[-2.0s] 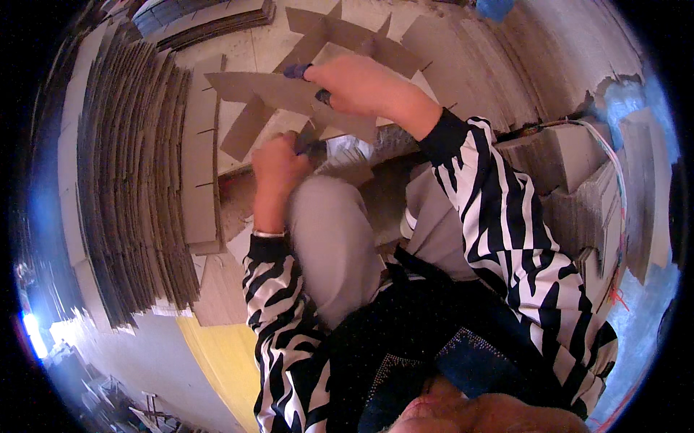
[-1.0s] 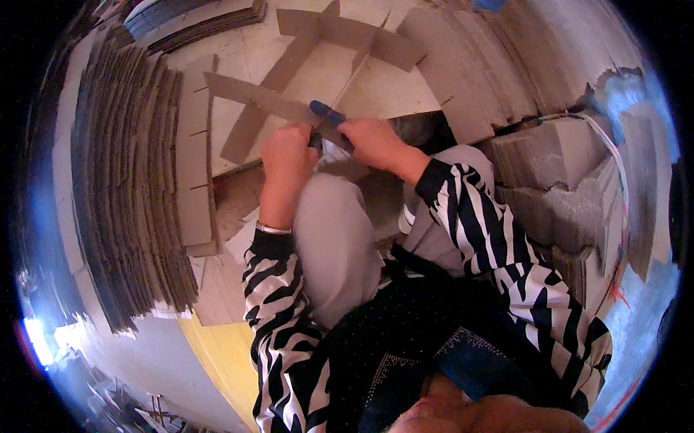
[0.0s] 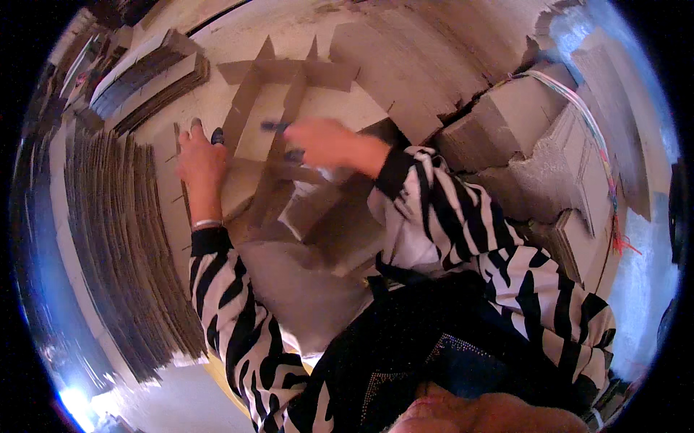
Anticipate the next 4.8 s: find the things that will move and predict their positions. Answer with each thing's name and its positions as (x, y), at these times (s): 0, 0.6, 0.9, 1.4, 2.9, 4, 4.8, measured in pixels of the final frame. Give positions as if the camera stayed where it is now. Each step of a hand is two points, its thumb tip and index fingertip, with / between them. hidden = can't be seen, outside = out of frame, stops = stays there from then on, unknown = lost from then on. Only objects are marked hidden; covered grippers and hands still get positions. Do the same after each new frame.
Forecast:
cardboard divider grid: (266, 124) (259, 136) (263, 134) (261, 142) (265, 137) (128, 213) hidden
slotted cardboard strip: (266, 171) (260, 195) (263, 193) (262, 199) (267, 196) hidden hidden
slotted cardboard strip: (374, 76) (312, 35) (301, 68) (296, 56) (281, 126) hidden hidden
slotted cardboard strip: hidden hidden hidden hidden (321, 64) (277, 75) (264, 110)
left hand: (216, 138)/(198, 129) (217, 167)/(214, 159) (225, 165)/(223, 160) (219, 171)/(219, 165) (228, 164)/(224, 158) (132, 218)/(120, 190) (182, 188)/(172, 173)
right hand: (307, 153)/(293, 141) (366, 60)/(363, 44) (334, 64)/(341, 55) (362, 27)/(366, 23) (349, 68)/(357, 55) (311, 80)/(306, 71) (323, 119)/(314, 110)

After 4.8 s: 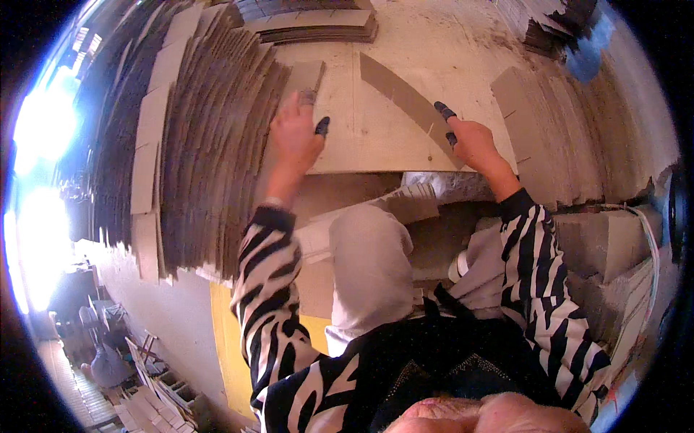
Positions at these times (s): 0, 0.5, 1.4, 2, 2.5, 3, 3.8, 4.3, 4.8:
slotted cardboard strip: (412, 103) (398, 101) (382, 112) (396, 95) (376, 98) (398, 93) (444, 93) (464, 85) (474, 83)
long slotted cardboard strip: (291, 124) (304, 138) (387, 150) (399, 157) (397, 150) (411, 147) (412, 143) (442, 141) (433, 156)
long slotted cardboard strip: hidden hidden (297, 141) (300, 129) (346, 134) (364, 116) (379, 138) (369, 128) (381, 122)
slotted cardboard strip: hidden hidden hidden hidden hidden (519, 129) (529, 101) (400, 118) (409, 121)
left hand: (309, 126)/(306, 109) (320, 129)/(315, 125) (385, 143)/(388, 142) (311, 131)/(306, 125) (337, 123)/(340, 124) (350, 119)/(349, 114) (349, 178)/(342, 161) (347, 140)/(345, 138) (395, 167)/(395, 153)
right hand: (457, 138)/(453, 127) (447, 139)/(441, 129) (445, 149)/(437, 137) (446, 143)/(438, 130) (431, 143)/(419, 129) (451, 134)/(443, 122) (541, 153)/(546, 140) (442, 145)/(440, 128) (451, 138)/(440, 123)

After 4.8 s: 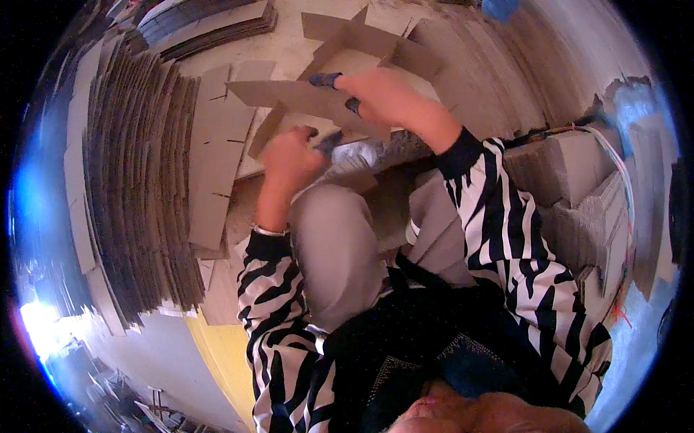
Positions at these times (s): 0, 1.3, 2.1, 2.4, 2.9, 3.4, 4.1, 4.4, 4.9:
slotted cardboard strip: (372, 41) (366, 48) (351, 64) (348, 64) (326, 63) hidden hidden hidden hidden
long slotted cardboard strip: (345, 128) (342, 118) (314, 143) (327, 138) (315, 135) hidden hidden hidden hidden
long slotted cardboard strip: (280, 110) (296, 95) (267, 113) (278, 111) (260, 118) (315, 105) (76, 191) (53, 182) (53, 182)
slotted cardboard strip: (304, 100) (307, 123) (284, 164) (288, 163) (282, 168) hidden hidden hidden hidden
slotted cardboard strip: hidden (450, 91) (308, 84) (320, 91) (304, 106) hidden hidden hidden hidden
slotted cardboard strip: hidden hidden hidden hidden (412, 66) (436, 71) (405, 53) (323, 58) (320, 74)
long slotted cardboard strip: hidden hidden hidden hidden hidden (202, 162) (202, 162) (202, 162) (260, 153)
left hand: (307, 152)/(304, 137) (278, 131)/(276, 111) (247, 132)/(244, 129) (258, 128)/(255, 125) (218, 129)/(214, 123) (303, 122)/(296, 95) (88, 208)/(78, 188) (159, 150)/(148, 125) (274, 173)/(263, 156)
right hand: (357, 103)/(340, 91) (370, 141)/(362, 127) (355, 102)/(351, 84) (381, 113)/(368, 100) (395, 86)/(391, 76) (413, 88)/(416, 71) (452, 97)/(451, 88) (393, 86)/(388, 71) (377, 100)/(369, 88)

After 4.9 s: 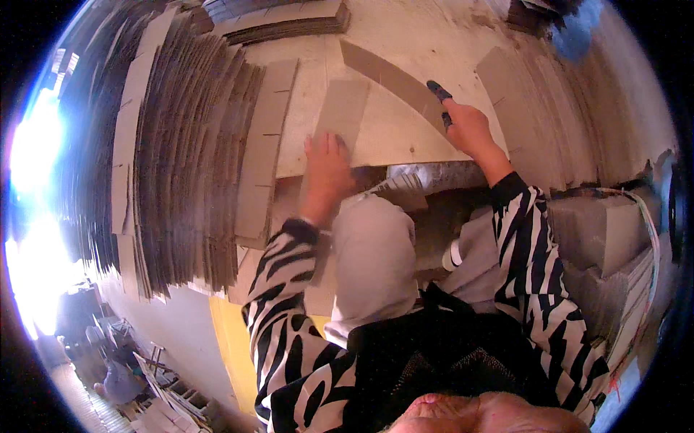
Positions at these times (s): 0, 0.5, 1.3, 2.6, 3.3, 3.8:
slotted cardboard strip: (399, 84) (322, 90) (355, 104) (399, 81) (411, 66) (428, 63)
long slotted cardboard strip: (334, 146) (341, 144) (358, 160) (392, 149) (376, 141) (387, 162)
long slotted cardboard strip: (266, 146) (266, 146) (266, 146) (266, 146) (351, 131) (334, 129)
slotted cardboard strip: (507, 114) (507, 114) (507, 114) (507, 114) (497, 107) (374, 117)
left hand: (342, 168)/(335, 150) (336, 140)/(337, 142) (320, 113)/(311, 104) (336, 142)/(322, 119) (334, 158)/(331, 148) (319, 139)/(316, 134)
right hand: (448, 119)/(442, 106) (406, 135)/(394, 123) (426, 137)/(416, 121) (440, 114)/(433, 102) (514, 139)/(514, 122) (428, 142)/(418, 118)

